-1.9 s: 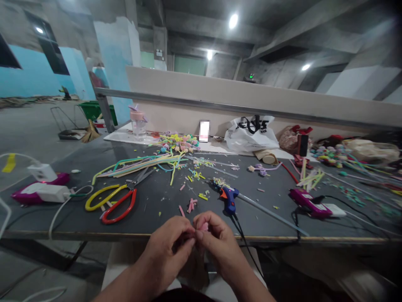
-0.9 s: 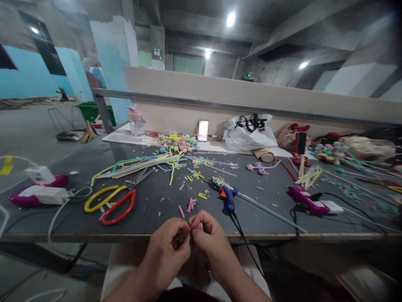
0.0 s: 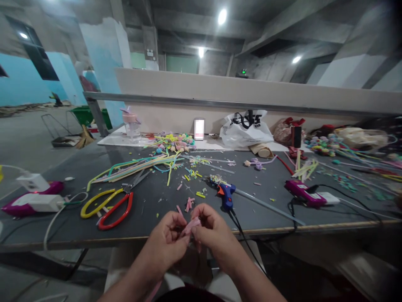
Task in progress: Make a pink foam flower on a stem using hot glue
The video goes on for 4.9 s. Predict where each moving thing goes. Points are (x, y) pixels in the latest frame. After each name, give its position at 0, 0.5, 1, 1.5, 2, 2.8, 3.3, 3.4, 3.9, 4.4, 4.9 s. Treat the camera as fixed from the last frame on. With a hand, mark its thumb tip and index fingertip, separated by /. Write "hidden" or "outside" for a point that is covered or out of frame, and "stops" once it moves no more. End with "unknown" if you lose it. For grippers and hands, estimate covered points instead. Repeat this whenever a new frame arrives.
pink foam flower on a long stem: (190, 226) (190, 228) (188, 222) (188, 222) (186, 222) (186, 221) (198, 216) (199, 215) (192, 233) (187, 230) (183, 237)
left hand: (197, 235)/(187, 229) (185, 236)/(187, 239) (188, 230)/(183, 231) (186, 224)/(181, 227) (190, 228)/(187, 224) (188, 225)/(187, 219) (175, 216)/(176, 217) (173, 213)/(171, 217) (193, 237)/(193, 233) (188, 237)/(190, 232) (187, 248)/(188, 228)
right hand: (194, 233)/(195, 222) (191, 228)/(193, 225) (186, 228)/(188, 216) (186, 228)/(189, 226) (188, 226)/(182, 228) (188, 227)/(181, 230) (198, 219)/(192, 221) (198, 220)/(193, 224) (188, 243)/(188, 245) (190, 241)/(189, 238) (187, 242)/(186, 245)

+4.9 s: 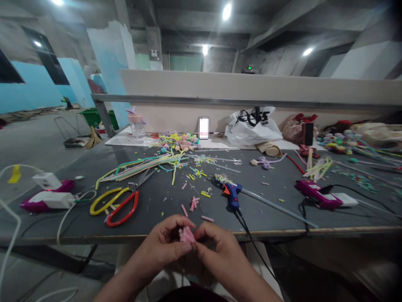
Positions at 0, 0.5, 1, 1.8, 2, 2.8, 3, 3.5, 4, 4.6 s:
pink foam flower on a long stem: (188, 237) (184, 236) (185, 236) (181, 235) (179, 235) (183, 231) (184, 231) (192, 225) (191, 233) (185, 223)
left hand: (192, 248)/(192, 228) (192, 242)/(187, 237) (190, 247)/(190, 235) (188, 244)/(184, 234) (187, 243)/(183, 234) (188, 239)/(187, 231) (188, 236)/(187, 232) (184, 228)/(186, 218) (185, 232)/(187, 229) (187, 227)/(192, 233)
right hand: (191, 242)/(191, 245) (188, 239)/(191, 247) (187, 238)/(192, 246) (189, 240)/(186, 237) (189, 239)/(184, 239) (191, 232)/(189, 228) (190, 234)/(190, 227) (193, 228)/(191, 222) (190, 236)/(188, 229) (190, 228)/(186, 225)

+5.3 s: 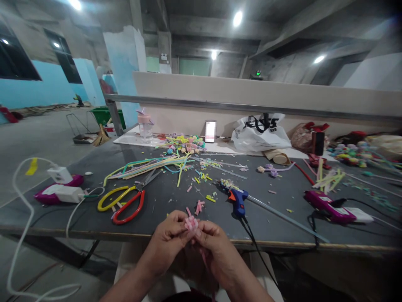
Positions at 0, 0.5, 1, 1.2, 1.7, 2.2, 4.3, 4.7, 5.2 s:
pink foam flower on a long stem: (192, 226) (185, 226) (172, 211) (174, 209) (177, 202) (174, 195) stops
blue hot glue gun: (237, 198) (237, 198) (237, 198) (237, 198) (237, 198) (239, 196) (215, 210) (241, 200) (247, 196)
left hand: (194, 229)/(199, 242) (189, 231)/(191, 231) (177, 214)/(180, 216) (179, 215)/(179, 219) (181, 207)/(181, 210) (176, 199)/(179, 203) stops
right hand: (193, 232)/(193, 236) (190, 233)/(187, 233) (219, 221)/(214, 218) (222, 220)/(215, 218) (237, 209)/(233, 204) (243, 202)/(243, 196) (210, 223)/(208, 214) (239, 202)/(230, 202) (251, 188)/(244, 199)

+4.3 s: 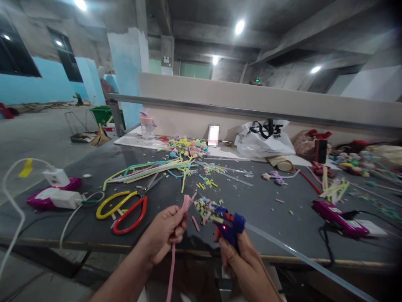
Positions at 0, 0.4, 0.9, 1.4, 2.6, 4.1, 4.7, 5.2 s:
blue hot glue gun: (227, 224) (256, 213) (258, 207) (253, 208) stops
short pink foam strip: (195, 223) (195, 223) (195, 223) (195, 223) (194, 205) (193, 209) hidden hidden
right hand: (222, 238)/(218, 227) (253, 215)/(241, 213) (262, 198)/(254, 209) (205, 222)/(200, 224) (199, 202)/(199, 206) (200, 203)/(197, 207) (194, 214)/(199, 201) (192, 215)/(195, 204)

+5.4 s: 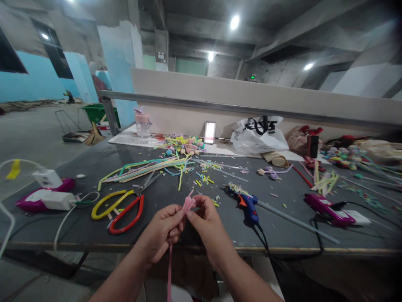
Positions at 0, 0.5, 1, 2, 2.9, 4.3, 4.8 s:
blue hot glue gun: (248, 204) (248, 204) (248, 204) (248, 204) (249, 203) (232, 236) (227, 238)
right hand: (189, 211)/(192, 201) (189, 210)/(193, 199) (239, 220)/(239, 211) (241, 218)/(235, 213) (259, 219)/(251, 207) (232, 251)/(218, 234) (226, 254)/(218, 226)

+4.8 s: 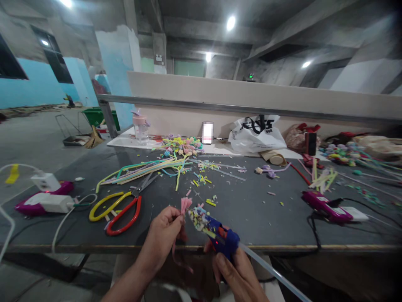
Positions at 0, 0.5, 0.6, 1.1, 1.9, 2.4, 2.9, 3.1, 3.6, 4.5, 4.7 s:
blue hot glue gun: (222, 236) (223, 235) (223, 235) (222, 235) (223, 231) (246, 215) (246, 198) (244, 200) stops
short pink foam strip: (219, 227) (219, 227) (219, 227) (219, 227) (219, 227) (219, 227) (219, 227) (219, 227) (210, 221) (195, 212) (189, 209)
right hand: (219, 251)/(213, 225) (221, 250)/(216, 226) (221, 249)/(216, 227) (219, 250)/(217, 225) (220, 243)/(215, 229) (242, 220)/(232, 216) (247, 191)/(241, 201) (247, 196)/(245, 201) (222, 223)/(216, 222) (199, 207)/(200, 206) (196, 206)/(192, 208)

